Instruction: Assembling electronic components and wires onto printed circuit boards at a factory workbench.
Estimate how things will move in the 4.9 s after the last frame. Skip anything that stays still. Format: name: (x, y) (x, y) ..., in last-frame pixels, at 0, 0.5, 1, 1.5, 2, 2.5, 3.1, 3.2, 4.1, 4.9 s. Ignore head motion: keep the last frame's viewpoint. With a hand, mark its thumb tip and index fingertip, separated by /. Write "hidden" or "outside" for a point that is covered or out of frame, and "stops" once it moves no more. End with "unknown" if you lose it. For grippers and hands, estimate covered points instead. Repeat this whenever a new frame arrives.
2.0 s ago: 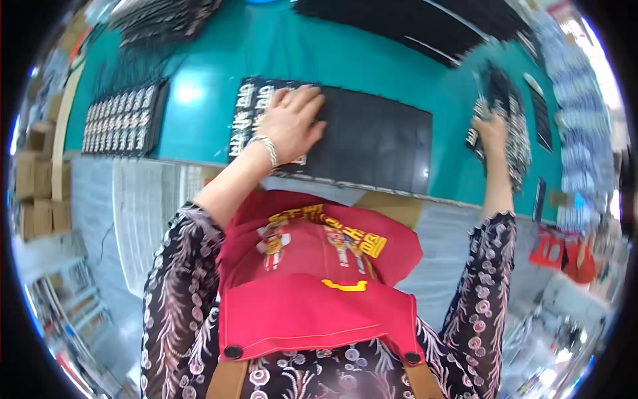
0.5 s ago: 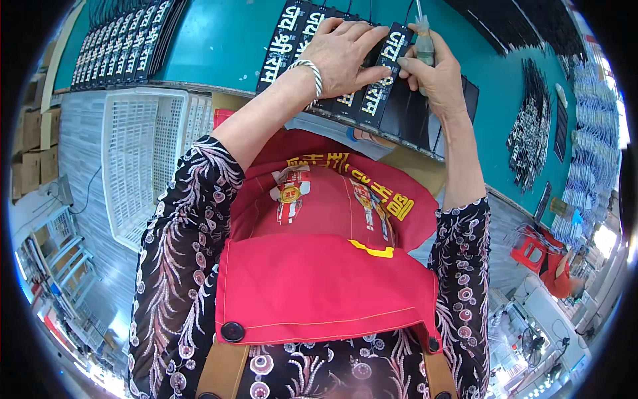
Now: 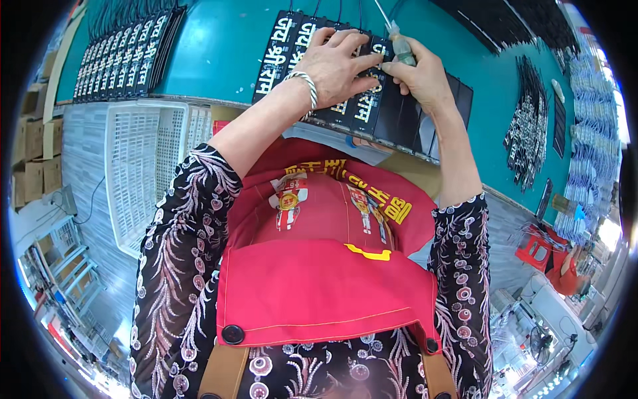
screwdriver with translucent green handle: (396, 36) (420, 64) (417, 67) (417, 30) (430, 18) (553, 118) (568, 128) (568, 129) (542, 119) (557, 110)
black lettered circuit board with wire: (372, 88) (369, 91) (369, 89) (364, 72) (462, 101) stops
left hand: (373, 81)/(380, 56) (375, 81)/(380, 59) (382, 70)/(393, 43) (377, 56)/(387, 23) (402, 63)/(402, 16) (426, 73)/(436, 49) (457, 84)/(462, 62) (452, 85)/(456, 63) (449, 250)/(460, 234) (437, 98)/(447, 68)
right hand: (384, 65)/(389, 40) (423, 90)/(431, 66) (425, 93)/(427, 71) (431, 37)/(430, 30) (445, 31)/(449, 30) (551, 128)/(554, 133) (557, 133)/(559, 134) (557, 132)/(558, 134) (532, 136)/(536, 135) (543, 124)/(547, 116)

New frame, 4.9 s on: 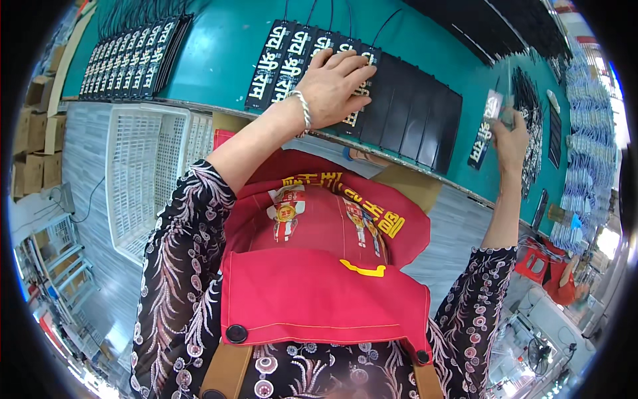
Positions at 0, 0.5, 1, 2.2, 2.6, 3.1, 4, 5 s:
screwdriver with translucent green handle: (509, 105) (476, 69) (457, 74) (414, 60) (410, 61) (410, 63) (445, 71) (419, 47)
black lettered circuit board with wire: (484, 131) (431, 97) (414, 100) (392, 101) stops
left hand: (363, 98)/(372, 71) (398, 100)/(400, 70) (395, 112)/(393, 75) (383, 113)/(393, 82) (372, 97)/(383, 81) (377, 99)/(387, 80) (396, 118)/(402, 88) (390, 117)/(396, 91)
right hand: (493, 120)/(500, 112) (449, 90)/(460, 57) (432, 92)/(440, 62) (403, 86)/(411, 62) (399, 86)/(403, 65) (401, 87)/(404, 73) (422, 81)/(425, 71) (404, 49)/(416, 51)

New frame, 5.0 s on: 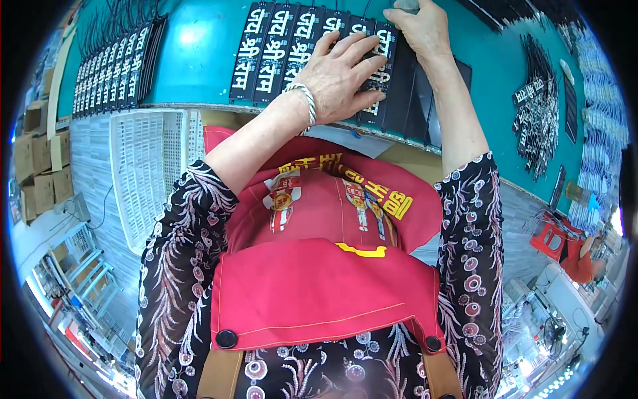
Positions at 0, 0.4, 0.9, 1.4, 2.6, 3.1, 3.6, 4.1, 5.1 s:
screwdriver with translucent green handle: (407, 5) (429, 16) (434, 38) (436, 46) outside (421, 59) (417, 168) (423, 179) (431, 131)
black lettered circuit board with wire: (379, 76) (378, 77) (378, 76) (374, 94) (368, 100) (377, 80) (372, 82) (395, 39) (395, 39)
left hand: (378, 95)/(383, 61) (377, 93)/(382, 60) (388, 72)/(382, 46) (399, 51)/(403, 22) (369, 29)/outside (376, 96)/(383, 30) (372, 110)/(398, 60) (408, 179)/(437, 157) (429, 131)/(435, 108)
right hand: (387, 10)/(403, 11) (406, 30)/(416, 29) (434, 71)/(440, 42) (446, 76)/(449, 50) outside (435, 76)/(434, 62) (433, 195)/(431, 167) (428, 182)/(423, 166) (436, 129)/(429, 116)

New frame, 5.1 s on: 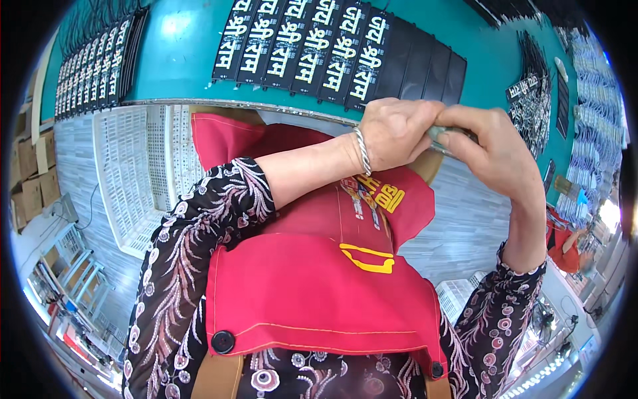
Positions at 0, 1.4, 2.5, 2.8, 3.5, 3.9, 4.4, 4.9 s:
screwdriver with translucent green handle: (437, 135) (423, 124) (563, 138) (562, 104) (542, 99) (477, 95) (468, 91) (451, 66)
black lettered circuit board with wire: hidden hidden (564, 120) (547, 119) (505, 96) (434, 125) (427, 122) (429, 113)
left hand: (432, 132)/(441, 113) (423, 128)/(428, 106) (439, 105)/(457, 57) (444, 110)/(460, 67) (419, 102)/(430, 70) (421, 123)/(427, 87) (417, 120)/(422, 79) (420, 118)/(431, 92)
right hand: (443, 135)/(436, 121) (432, 127)/(423, 114) (549, 143)/(550, 146) (550, 105)/(557, 112) (515, 98)/(531, 81) (446, 118)/(467, 73) (441, 114)/(454, 69) (437, 104)/(448, 64)

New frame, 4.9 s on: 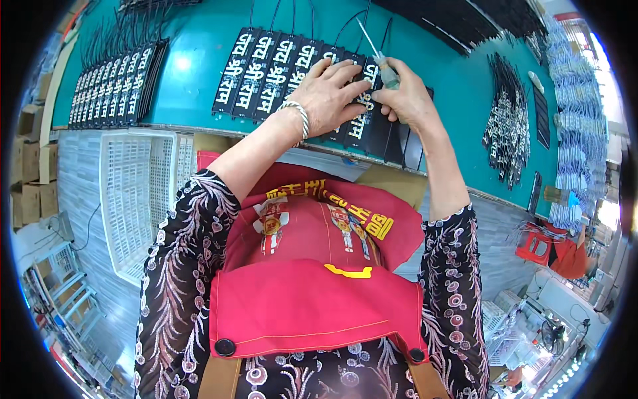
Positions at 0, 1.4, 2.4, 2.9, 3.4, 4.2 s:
screwdriver with translucent green handle: (382, 62) (398, 39) (390, 32) (386, 5) (468, 67) (553, 105)
black lettered circuit board with wire: (364, 101) (357, 118) (358, 128) stops
left hand: (360, 109)/(366, 85) (368, 63)/(376, 34) (361, 55)/(369, 24) (364, 48)/(369, 13) (427, 66)/(430, 27) (475, 81)/(478, 59)
right hand: (372, 94)/(382, 63) (413, 49)/(411, 39) (404, 40)/(399, 32) (397, 0)/(398, 5) (486, 89)/(481, 77) (547, 113)/(551, 116)

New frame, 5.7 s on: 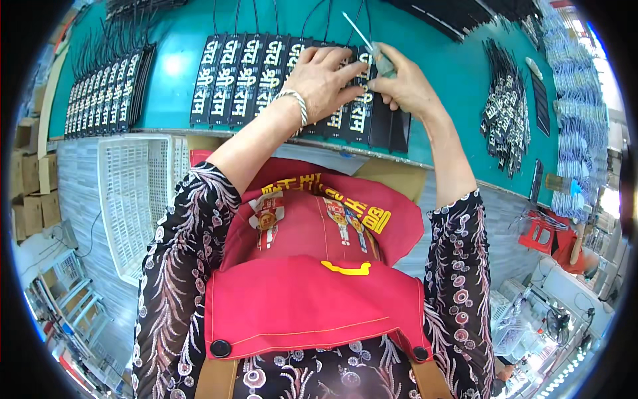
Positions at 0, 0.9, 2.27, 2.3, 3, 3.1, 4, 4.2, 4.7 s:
screwdriver with translucent green handle: (377, 54) (406, 61) (382, 29) (380, 25) (466, 79) (500, 99) (543, 99) (521, 80) (438, 71)
black lettered circuit board with wire: (361, 96) (362, 88) (347, 96) (348, 94) (386, 109) stops
black lettered circuit board with wire: hidden hidden hidden hidden hidden hidden (519, 109) (490, 91) (404, 98)
left hand: (358, 90)/(364, 67) (361, 90)/(366, 65) (355, 61)/(361, 27) (355, 59)/(360, 24) (410, 77)/(415, 40) (420, 93)/(427, 62) (416, 87)/(418, 62) (405, 89)/(405, 65) (400, 103)/(392, 68)
right hand: (369, 84)/(374, 48) (401, 85)/(406, 66) (396, 37)/(395, 30) (395, 30)/(395, 25) (474, 100)/(474, 89) (499, 112)/(503, 109) (528, 102)/(530, 99) (503, 84)/(508, 72) (417, 92)/(421, 57)

